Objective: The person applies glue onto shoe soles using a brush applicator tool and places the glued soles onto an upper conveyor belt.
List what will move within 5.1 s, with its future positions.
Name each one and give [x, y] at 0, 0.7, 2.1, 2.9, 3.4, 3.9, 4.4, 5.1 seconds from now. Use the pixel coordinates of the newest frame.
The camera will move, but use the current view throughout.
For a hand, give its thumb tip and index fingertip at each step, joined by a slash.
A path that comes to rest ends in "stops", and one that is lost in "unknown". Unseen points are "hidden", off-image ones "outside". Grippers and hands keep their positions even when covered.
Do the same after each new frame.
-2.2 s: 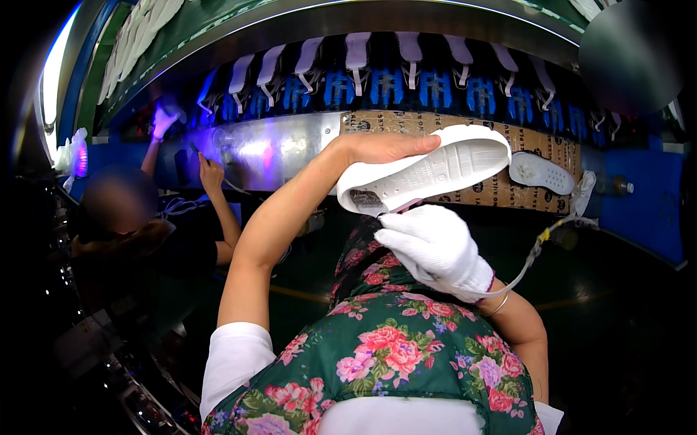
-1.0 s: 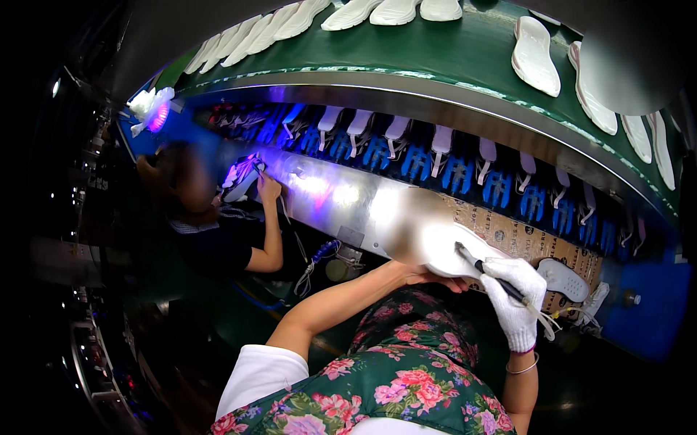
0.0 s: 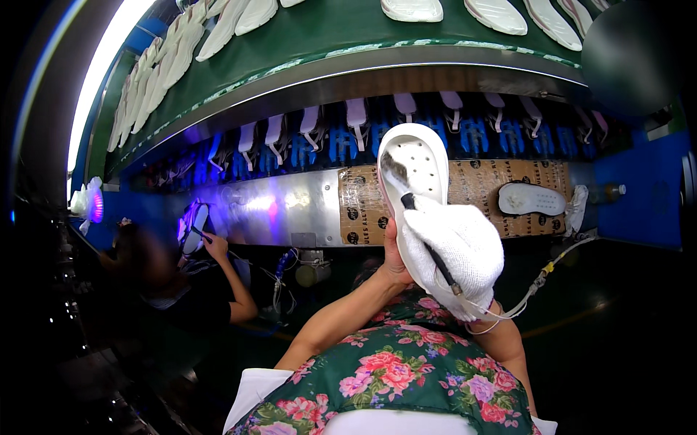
glue brush with hose: [423, 231] [412, 236] [396, 279] [395, 292] [400, 268] [410, 253] [440, 240] [422, 242]
white sole with pink stripe: [416, 201] [405, 188] [374, 173] [423, 184] [418, 190] [387, 175] [359, 190] [348, 24]
left hand: [388, 217]/[436, 203] [369, 199]/[429, 183] [322, 185]/[398, 171] [341, 186]/[430, 182] [333, 193]/[425, 183] [333, 167]/[404, 166] [300, 208]/[381, 172] [324, 23]/[369, 9]
right hand: [419, 236]/[414, 215] [411, 239]/[408, 220] [397, 282]/[392, 274] [394, 297]/[389, 287] [393, 284]/[390, 272] [402, 263]/[400, 246] [443, 251]/[443, 234] [418, 249]/[420, 236]

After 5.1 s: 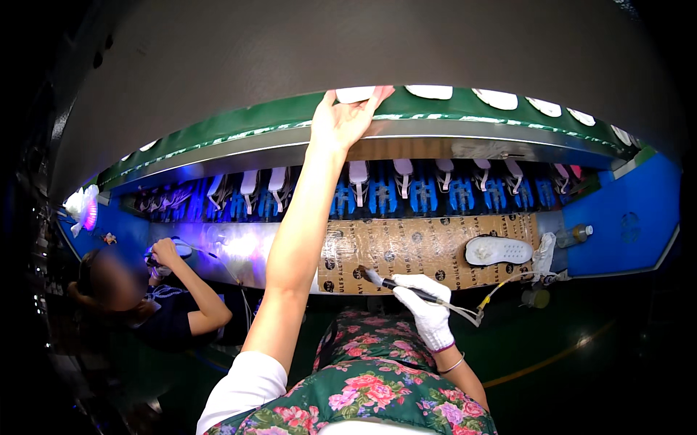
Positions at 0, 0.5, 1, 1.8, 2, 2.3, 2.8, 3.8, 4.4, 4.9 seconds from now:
glue brush with hose: [401, 287] [398, 286] [401, 288] [390, 278] [399, 268] [408, 263] [371, 296] [380, 264] [347, 305] [335, 299]
white sole with pink stripe: hidden hidden hidden [253, 105] [243, 120] [222, 215] [355, 308] [348, 277] [325, 257] [311, 237]
left hand: [334, 88]/[372, 80] [333, 92]/[354, 95] [288, 83]/[285, 84] [248, 114]/[245, 104] [227, 163]/[222, 150] [179, 231]/[172, 213] [348, 273]/[375, 273] [314, 263]/[381, 262] [289, 249]/[357, 245] [276, 238]/[342, 241]
right hand: [397, 292]/[399, 281] [393, 292]/[396, 281] [395, 292]/[397, 282] [392, 281]/[392, 270] [406, 269]/[403, 258] [418, 267]/[417, 253] [369, 307]/[372, 295] [374, 280]/[371, 266] [348, 311]/[337, 297] [345, 315]/[335, 307]

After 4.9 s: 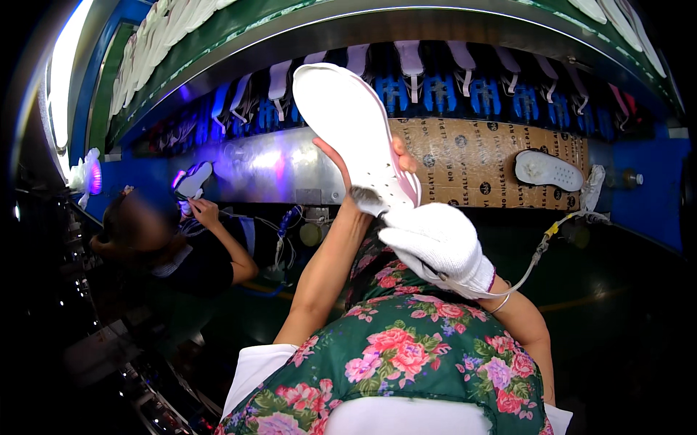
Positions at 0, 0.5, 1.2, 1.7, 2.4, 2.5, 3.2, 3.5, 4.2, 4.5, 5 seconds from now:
glue brush with hose: [390, 221] [417, 227] [389, 244] [412, 224] [471, 178] [472, 179] [452, 183] [464, 171] [455, 177] [445, 184] [414, 192]
white sole with pink stripe: [357, 141] [366, 128] [428, 169] [429, 163] [430, 156] [430, 161] [414, 155] [428, 166] [420, 153] [409, 141] [392, 128]
left hand: [308, 146]/[393, 144] [313, 123]/[399, 118] [421, 134]/[446, 157] unknown
right hand: [401, 240]/[391, 232] [408, 238]/[401, 228] [401, 262]/[390, 250] [407, 230]/[402, 219] [464, 184]/[465, 168] [463, 186]/[465, 171] [451, 194]/[454, 178] [460, 189]/[464, 172] [452, 191]/[458, 171] [440, 192]/[444, 173] [412, 211]/[406, 200]

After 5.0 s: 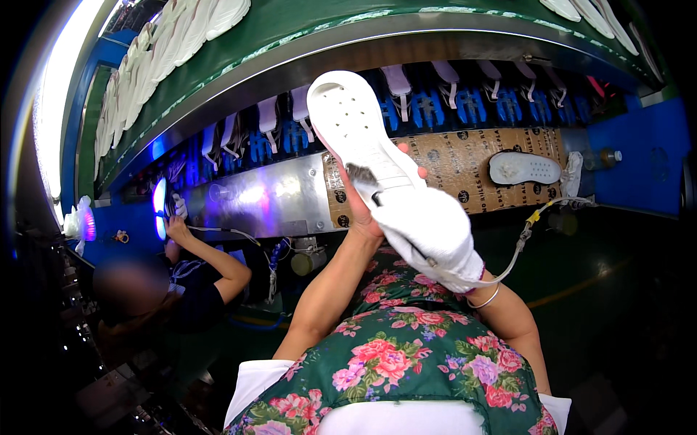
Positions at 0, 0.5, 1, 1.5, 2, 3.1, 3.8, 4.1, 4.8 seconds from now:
glue brush with hose: [388, 209] [401, 220] [379, 258] [376, 260] [386, 233] [405, 162] [450, 193] [444, 205] [436, 203]
white sole with pink stripe: [365, 152] [357, 149] [363, 145] [400, 156] [402, 148] [367, 172] outside [311, 4] [323, 5]
left hand: [331, 163]/[397, 143] [306, 168]/[380, 137] [291, 167]/[383, 140] [317, 152]/[398, 140] [326, 150]/[407, 140] [323, 170]/[385, 162] [250, 30]/[331, 2] [314, 31]/[311, 21] [332, 16]/outside
right hand: [389, 226]/[381, 217] [399, 234]/[394, 218] [380, 267]/[374, 256] [377, 272]/[371, 261] [382, 246]/[380, 231] [408, 179]/[399, 168] [460, 199]/[459, 183] [452, 209]/[451, 196] [442, 205]/[441, 192]

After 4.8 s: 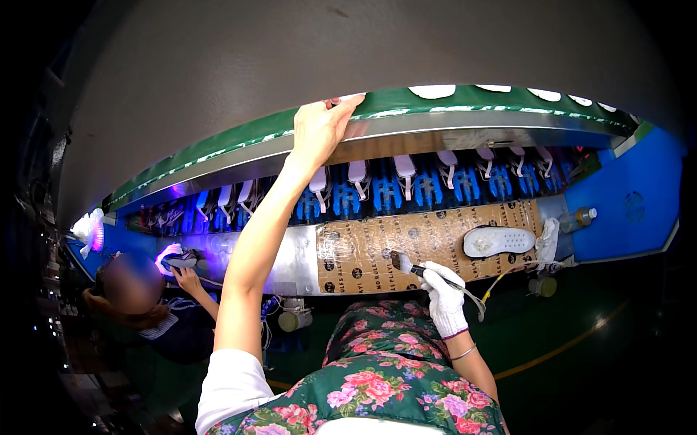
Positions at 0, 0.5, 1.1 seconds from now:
left hand: [350, 109]/[361, 96] [354, 101]/[353, 87] [256, 124]/[255, 121]

